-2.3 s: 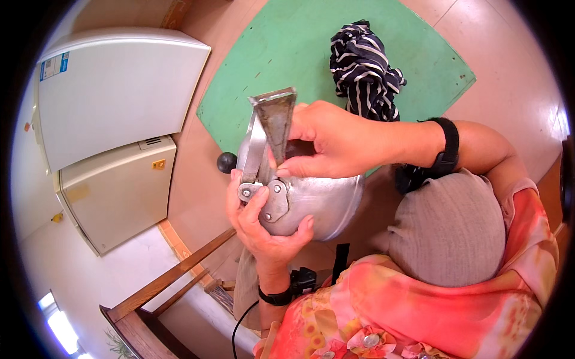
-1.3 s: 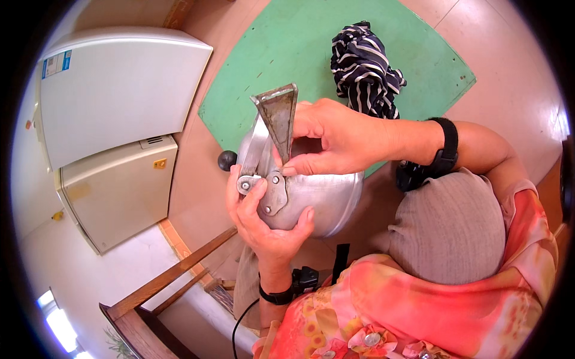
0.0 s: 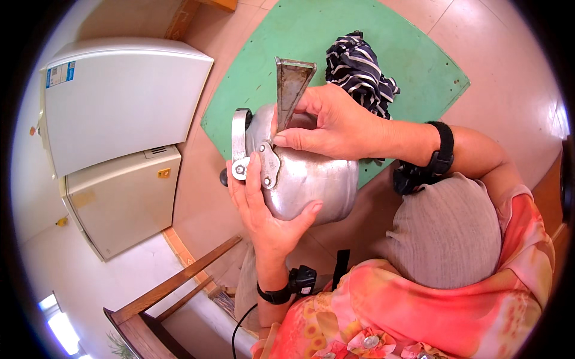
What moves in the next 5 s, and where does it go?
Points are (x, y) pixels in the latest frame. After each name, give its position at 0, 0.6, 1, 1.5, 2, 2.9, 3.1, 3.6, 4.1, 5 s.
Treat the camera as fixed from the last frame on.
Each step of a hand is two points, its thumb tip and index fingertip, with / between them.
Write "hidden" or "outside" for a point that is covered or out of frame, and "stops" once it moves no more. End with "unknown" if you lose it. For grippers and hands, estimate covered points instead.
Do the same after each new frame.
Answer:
aluminum kettle: (299, 167) (305, 165) (304, 159) (304, 156) (308, 154) (311, 150) (311, 149) (311, 147) (310, 145) (308, 140)
triangular metal scraper: (290, 91) (291, 86) (300, 81) (304, 81) (320, 88) (339, 98) (347, 88) (354, 94) (356, 96) (363, 91)
left hand: (320, 204)/(255, 158) (331, 199)/(265, 158) (326, 181)/(256, 145) (333, 181)/(260, 137) (339, 179)/(268, 133) (342, 175)/(272, 130) (339, 178)/(270, 133) (343, 178)/(275, 136) unknown
right hand: (281, 141)/(275, 125) (290, 144)/(287, 132) (287, 134)/(285, 121) (293, 131)/(290, 118) (307, 142)/(298, 124) (315, 140)/(316, 134) (312, 133)/(312, 119) (321, 139)/(320, 126) (324, 135)/(323, 126) (328, 132)/(330, 127)

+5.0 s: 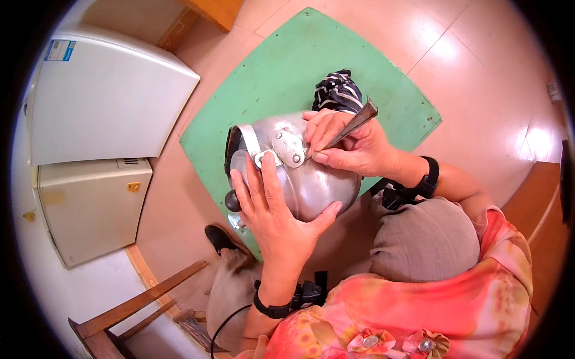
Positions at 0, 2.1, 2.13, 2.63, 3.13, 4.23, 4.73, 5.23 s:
aluminum kettle: (296, 166) (292, 166) (292, 166) (294, 165) (294, 166) (300, 172) (298, 172) (311, 159)
triangular metal scraper: (352, 125) (363, 141) (363, 138) (365, 130) (366, 126) (339, 114) (334, 111) (356, 83)
right hand: (317, 160)/(320, 154) (320, 155)/(329, 151) (319, 152)/(329, 148) (321, 149)/(332, 145) (322, 146)/(332, 143) (312, 143)/(308, 138) (310, 143)/(305, 139) (329, 97)/(325, 95)

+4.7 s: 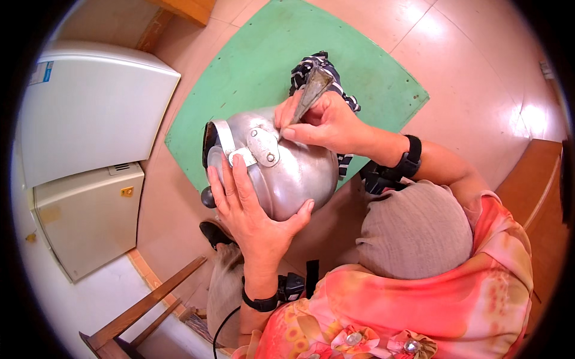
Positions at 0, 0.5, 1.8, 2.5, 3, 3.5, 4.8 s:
aluminum kettle: (276, 163) (288, 149) (310, 162) (307, 160) (307, 160) (308, 160) (315, 159)
triangular metal scraper: (308, 96) (335, 64) (354, 92) (358, 108) (364, 106) (365, 99) (357, 83)
left hand: (301, 201)/(237, 156) (321, 188)/(276, 116) (301, 151)/(265, 108) (313, 155)/(277, 107) (313, 155)/(276, 106) (311, 156)/(274, 106) (307, 156)/(270, 108)
right hand: (284, 133)/(280, 128) (304, 82)/(300, 81) (326, 121)/(331, 115) (323, 117)/(330, 109) (329, 111)/(337, 108) (329, 109)/(334, 104) (326, 104)/(331, 104)

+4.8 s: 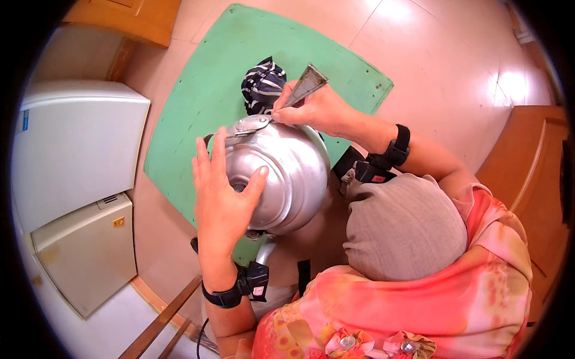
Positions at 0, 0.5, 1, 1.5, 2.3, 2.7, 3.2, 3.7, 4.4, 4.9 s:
aluminum kettle: (272, 175) (273, 176) (273, 176) (269, 178) (269, 179) (266, 179) (265, 184) (266, 181) (263, 179) (261, 178)
triangular metal scraper: (302, 88) (300, 85) (301, 86) (304, 93) (308, 59) stops
navy and white striped cloth: (264, 87) (264, 87) (264, 87) (264, 87) (264, 87) (271, 98) (257, 112) (260, 109) (257, 106) (266, 109)
left hand: (263, 173)/(220, 131) (265, 172)/(220, 131) (265, 171)/(222, 130) (266, 171)/(222, 130) (257, 183)/(222, 159) (253, 177)/(225, 157) (244, 166)/(220, 154) (243, 170)/(218, 153) unknown
right hand: (277, 116)/(283, 114) (277, 114)/(282, 112) (278, 114)/(286, 112) (275, 119)/(284, 115) (322, 66)/(322, 63) (271, 98)/(268, 86) (259, 128)/(257, 119) (260, 122)/(255, 114) (264, 118)/(254, 110) (247, 115)/(250, 109)

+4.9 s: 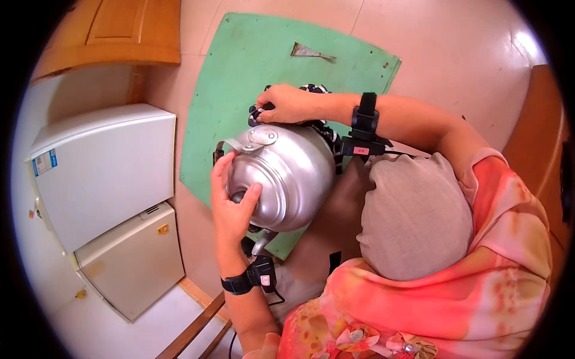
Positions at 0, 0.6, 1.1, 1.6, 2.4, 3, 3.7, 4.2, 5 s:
aluminum kettle: (281, 176) (257, 209) (260, 212) (274, 218) (265, 211) stops
triangular metal scraper: (310, 52) (310, 52) (310, 52) (310, 52) (310, 52) (318, 45) (231, 163) (229, 180) (255, 178)
navy and white striped cloth: (279, 109) (237, 169) (222, 190) (230, 186) (276, 154) (275, 136) stops
left hand: (260, 191)/(230, 160) (231, 249)/(206, 224) (217, 230)/(214, 217) (242, 235)/(227, 219) (222, 246)/(212, 231) (232, 239)/(222, 222) (229, 234)/(219, 219) (228, 236)/(218, 221) (224, 236)/(217, 220)
right hand: (262, 117)/(265, 110) (241, 164)/(233, 156) (261, 189)/(244, 192) (242, 197)/(230, 195) (290, 128)/(276, 119) (330, 42)/(331, 37) (237, 186)/(230, 180) (242, 213)/(234, 207) (252, 214)/(253, 202)

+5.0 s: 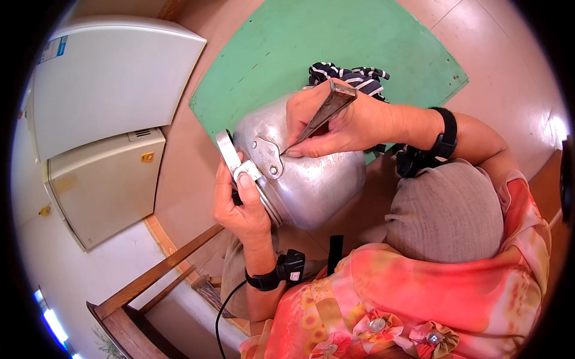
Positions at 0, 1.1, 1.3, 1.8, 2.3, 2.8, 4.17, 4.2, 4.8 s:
triangular metal scraper: (326, 112) (332, 101) (335, 101) (327, 87) (334, 90) (328, 84) (331, 101) (329, 97) (334, 104)
left hand: (239, 174)/(234, 154) (248, 170)/(234, 149) (248, 170)/(233, 148) (250, 168)/(232, 147) (253, 167)/(238, 149) (251, 169)/(235, 149) (245, 169)/(232, 149) stops
right hand: (295, 155)/(301, 142) (300, 145)/(311, 133) (301, 147)/(310, 135) (301, 141)/(310, 130) (304, 140)/(312, 131) (300, 140)/(308, 128) (298, 154)/(312, 139) (298, 153)/(312, 138) (301, 156)/(313, 142)

